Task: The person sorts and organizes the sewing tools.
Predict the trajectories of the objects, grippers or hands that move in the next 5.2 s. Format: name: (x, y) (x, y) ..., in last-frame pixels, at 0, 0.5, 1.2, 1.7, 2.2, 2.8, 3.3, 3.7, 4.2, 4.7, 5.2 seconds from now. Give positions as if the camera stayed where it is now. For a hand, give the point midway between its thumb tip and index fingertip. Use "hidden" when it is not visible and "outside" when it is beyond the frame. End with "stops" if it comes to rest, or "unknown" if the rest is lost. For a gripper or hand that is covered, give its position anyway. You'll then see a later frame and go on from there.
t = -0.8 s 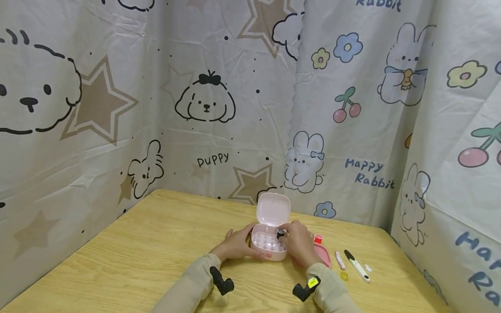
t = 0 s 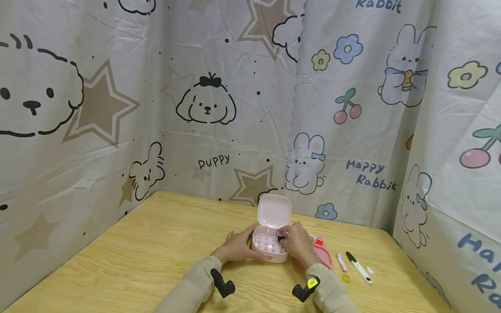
right hand: (278, 235) (278, 234) (279, 235) (278, 233) (281, 227) (291, 222) (300, 219) (308, 220) (316, 226) (317, 232) (317, 235)

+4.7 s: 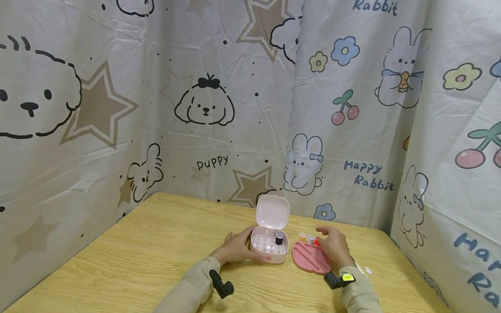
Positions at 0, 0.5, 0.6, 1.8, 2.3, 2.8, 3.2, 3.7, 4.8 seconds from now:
red thread spool: (317, 242) (317, 241) (317, 241) (319, 240) (320, 238) (319, 236) (317, 234) (316, 232) (297, 223)
right hand: (315, 232) (316, 235) (316, 236) (316, 236) (316, 235) (316, 233) (315, 229) (313, 227) (293, 218)

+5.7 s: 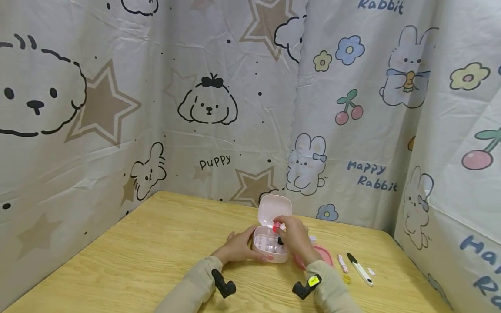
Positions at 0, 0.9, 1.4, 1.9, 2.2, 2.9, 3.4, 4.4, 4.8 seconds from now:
red thread spool: (276, 227) (273, 234) (274, 237) stops
right hand: (274, 224) (271, 232) (272, 234) (271, 234) (272, 234) (276, 226) (291, 218) (308, 217) (310, 220)

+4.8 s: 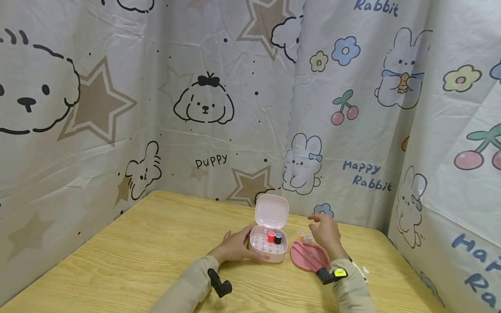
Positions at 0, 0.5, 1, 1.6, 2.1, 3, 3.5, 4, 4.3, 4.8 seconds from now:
white thread spool: (308, 240) (308, 240) (308, 239) (309, 238) (309, 239) (308, 228) (303, 223) (296, 222) (288, 221) (276, 224)
right hand: (306, 220) (306, 229) (304, 233) (305, 235) (305, 235) (304, 223) (298, 219) (292, 218) (284, 219) (273, 221)

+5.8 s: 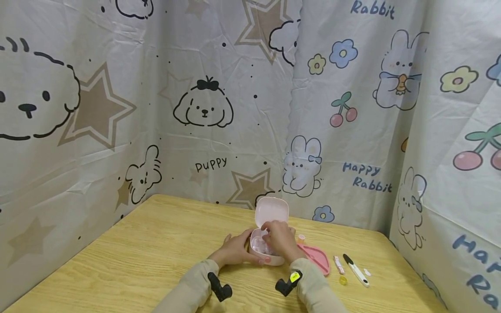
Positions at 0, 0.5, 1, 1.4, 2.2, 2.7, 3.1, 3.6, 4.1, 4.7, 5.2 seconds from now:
right hand: (261, 232) (262, 235) (264, 235) (264, 235) (272, 228) (276, 225) (285, 224) (299, 226) (299, 231) (297, 234) (297, 235)

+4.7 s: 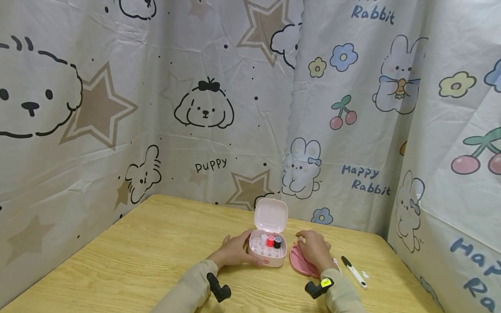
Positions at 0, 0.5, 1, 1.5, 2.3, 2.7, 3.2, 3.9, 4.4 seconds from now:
peach thread spool: (301, 240) (301, 240) (301, 239) (302, 236) (297, 227) (294, 226) (287, 226) (267, 226) (257, 231)
right hand: (296, 236) (296, 237) (296, 236) (297, 232) (292, 222) (290, 222) (283, 222) (264, 223) (255, 229)

